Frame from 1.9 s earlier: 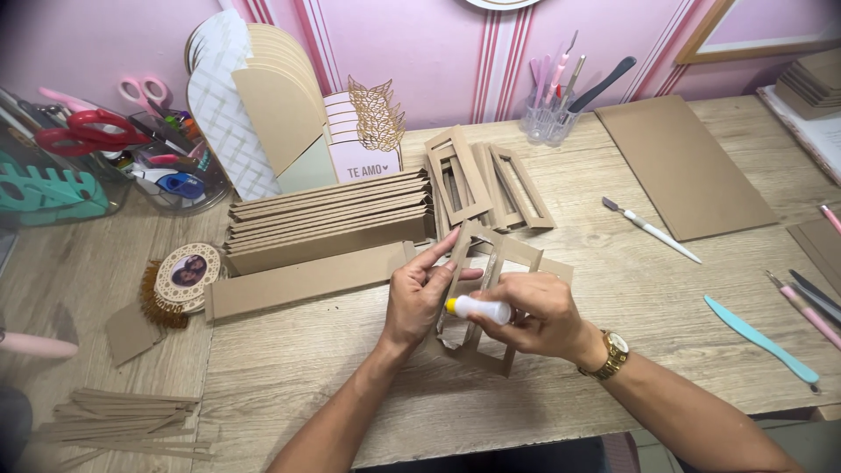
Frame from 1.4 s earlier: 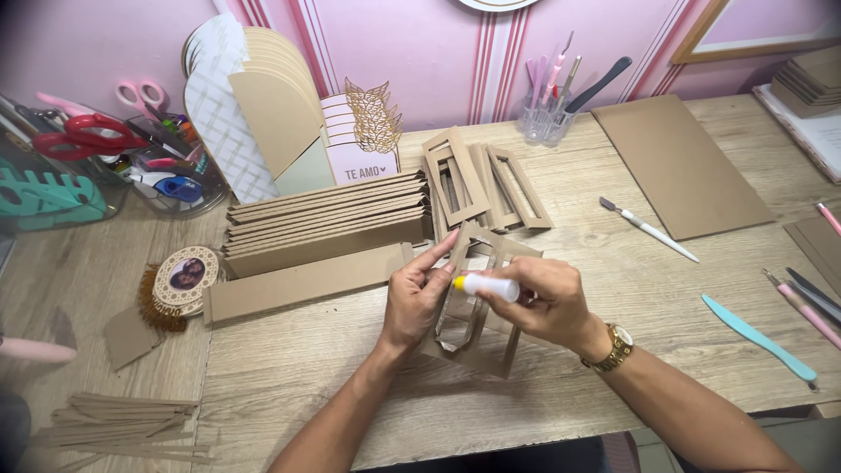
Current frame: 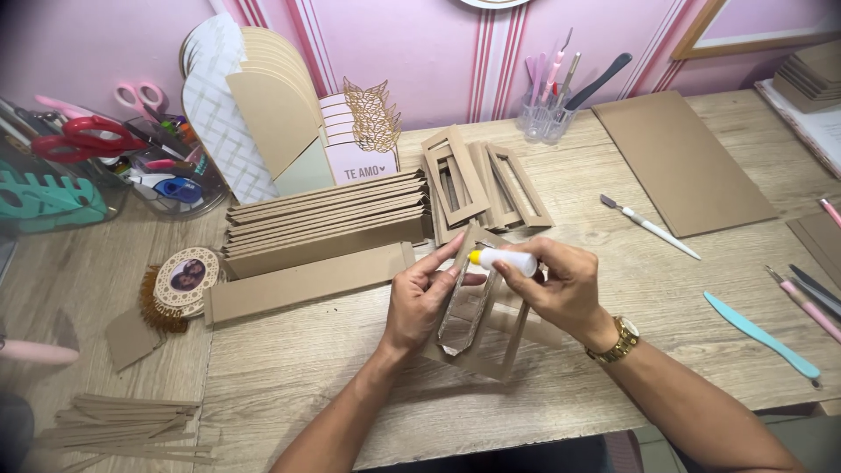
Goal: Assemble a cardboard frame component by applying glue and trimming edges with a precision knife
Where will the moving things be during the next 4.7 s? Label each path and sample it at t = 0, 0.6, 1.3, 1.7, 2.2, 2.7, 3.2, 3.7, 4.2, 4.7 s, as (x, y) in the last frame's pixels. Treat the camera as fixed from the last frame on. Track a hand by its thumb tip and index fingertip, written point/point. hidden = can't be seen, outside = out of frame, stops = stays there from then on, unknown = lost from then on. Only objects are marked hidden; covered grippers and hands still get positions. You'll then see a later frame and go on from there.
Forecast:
white glue bottle with yellow tip: (505, 261) (547, 229) (569, 105) (545, 108) stops
folded cardboard window frame: (482, 302) (487, 300) (473, 283) (470, 283) (450, 262) (457, 263) (456, 268) (463, 263) (443, 237) (448, 249)
left hand: (461, 270)/(466, 229) (458, 269)/(464, 229) (432, 253)/(433, 215) (431, 253)/(431, 216) (408, 241)/(399, 200) (450, 256)/(440, 223) (458, 269)/(455, 243) (455, 261)/(446, 241) (443, 250)/(427, 241) (458, 267)/(440, 261)
right hand: (498, 263)/(505, 252) (546, 226)/(554, 230) (555, 100)/(574, 103) (533, 114)/(549, 105) (496, 268)/(482, 248) (495, 261)/(480, 250) (494, 263)/(479, 248) (512, 241)/(483, 245) (462, 292)/(464, 270) (483, 273)/(486, 255)

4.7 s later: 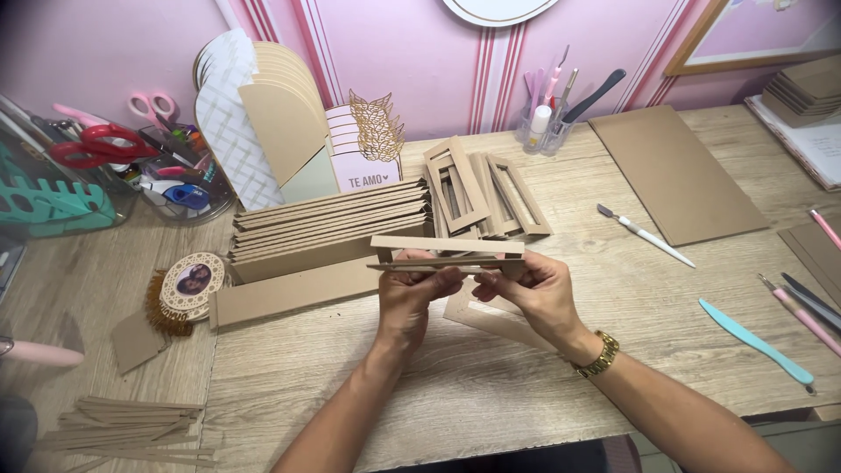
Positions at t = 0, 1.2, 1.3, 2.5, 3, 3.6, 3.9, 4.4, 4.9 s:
folded cardboard window frame: (447, 255) (478, 253) (481, 251) (479, 253) stops
right hand: (481, 278)/(484, 260) (494, 269)/(492, 260) (497, 265)/(496, 256) (494, 275)/(497, 260) stops

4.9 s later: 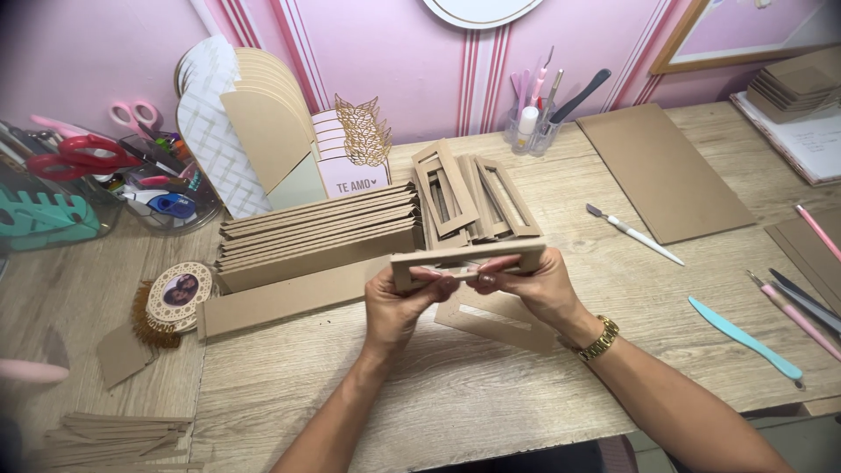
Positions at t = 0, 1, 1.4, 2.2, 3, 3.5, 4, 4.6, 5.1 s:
left hand: (455, 286)/(438, 277) (443, 280)/(427, 270) (446, 278)/(426, 262) (442, 278)/(427, 269) (456, 293)/(441, 280) (459, 282)/(442, 273) (446, 282)/(431, 272) (443, 278)/(424, 273) (441, 277)/(421, 267)
right hand: (480, 281)/(481, 269) (487, 274)/(485, 262) (491, 274)/(488, 260) (490, 272)/(489, 253) (468, 288)/(470, 273) (464, 283)/(470, 268) (483, 278)/(487, 266) (486, 276)/(493, 264) (481, 277)/(485, 264)

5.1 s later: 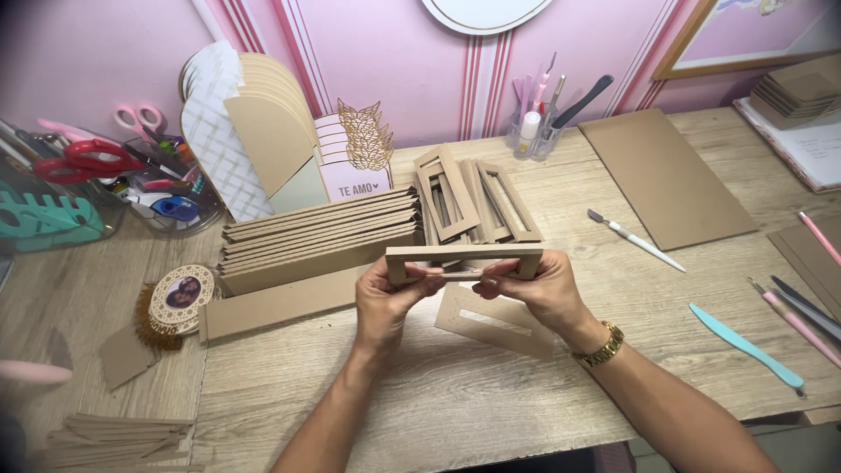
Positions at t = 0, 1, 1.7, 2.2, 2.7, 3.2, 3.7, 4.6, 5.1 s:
folded cardboard window frame: (464, 263) (453, 269) (441, 268) (440, 268) (443, 271) (441, 271) (458, 255) (440, 272) (435, 270)
left hand: (440, 283)/(421, 272) (453, 287)/(420, 249) (450, 288)/(426, 278) (449, 286)/(428, 278) (454, 288)/(435, 281) (452, 291)/(438, 279) (425, 272)/(409, 260) (453, 287)/(426, 252) (446, 286)/(426, 267)
right hand: (480, 283)/(484, 270) (470, 290)/(474, 277) (471, 292)/(469, 275) (472, 289)/(473, 271) (472, 289)/(471, 277) (470, 292)/(471, 279) (484, 280)/(488, 266) (460, 292)/(464, 272) (467, 285)/(474, 266)

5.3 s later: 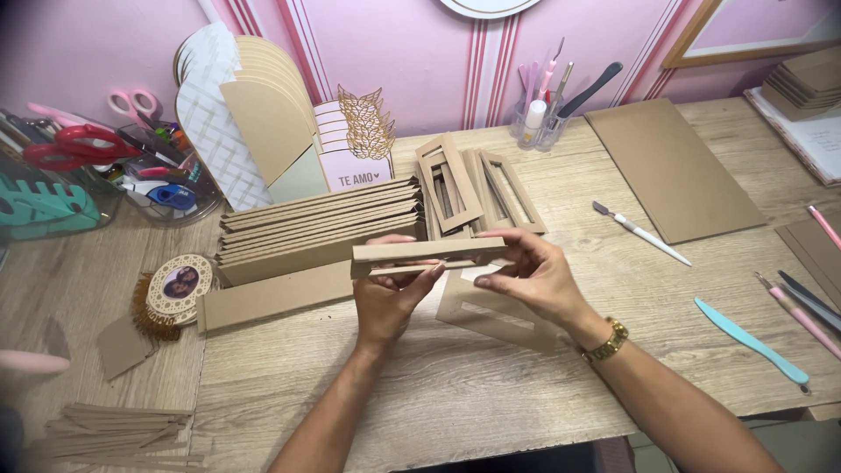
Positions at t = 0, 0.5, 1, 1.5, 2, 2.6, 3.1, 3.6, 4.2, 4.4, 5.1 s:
folded cardboard window frame: (428, 256) (410, 256) (411, 243) (412, 252) (413, 256) (408, 244) (410, 249) (443, 256) (461, 271) (466, 270) (448, 254)
left hand: (444, 271)/(415, 244) (450, 276)/(433, 252) (460, 273)/(455, 262) (456, 275)/(451, 262) (458, 277)/(455, 259) (459, 276)/(452, 257) (460, 282)/(453, 263) (474, 305)/(471, 281) (481, 326)/(483, 300) (483, 330)/(487, 305) (466, 309)/(468, 282)
right hand: (477, 286)/(481, 233) (475, 276)/(477, 247) (474, 272)/(473, 251) (482, 259)/(480, 243) (485, 259)/(484, 242) (468, 273)/(467, 255) (479, 261)/(474, 250) (478, 261)/(467, 251) (489, 260)/(477, 267) (494, 249)/(476, 246) (518, 230)/(492, 225)

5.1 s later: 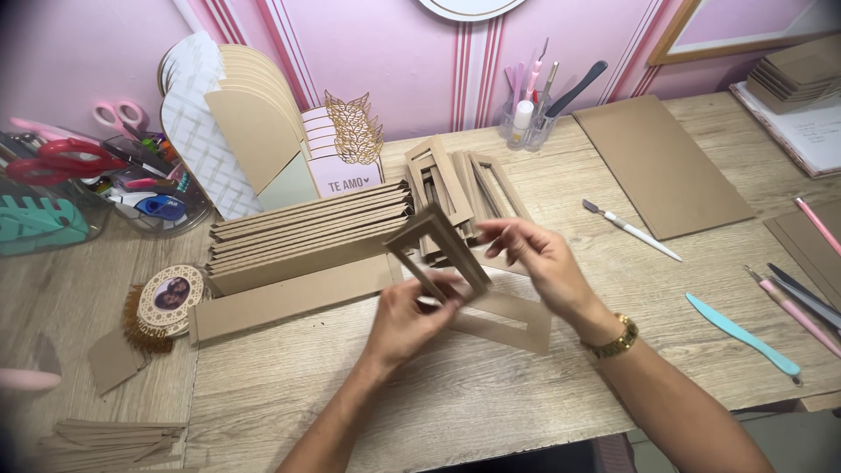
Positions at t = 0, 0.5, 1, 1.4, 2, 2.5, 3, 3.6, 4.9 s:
folded cardboard window frame: (438, 256) (397, 272) (396, 268) (375, 270) (387, 270) (407, 343) (400, 336) (399, 344) (396, 295)
white precision knife: (632, 230) (622, 221) (508, 257) (474, 258) hidden hidden hidden hidden hidden
left hand: (457, 311)/(459, 283) (435, 276)/(431, 267) (430, 275)/(416, 278) (434, 274)/(422, 266) (448, 283)/(439, 274) (451, 289)/(460, 292) (457, 291)/(453, 275) (457, 292)/(458, 266) (469, 298)/(451, 270)
right hand: (505, 230)/(480, 226) (611, 221)/(624, 221) (499, 271)/(488, 259) (472, 264)/(462, 273) (470, 264)/(472, 294) (496, 243)/(485, 272) (466, 287)/(478, 318) (460, 287)/(477, 322) (467, 271)/(467, 317)

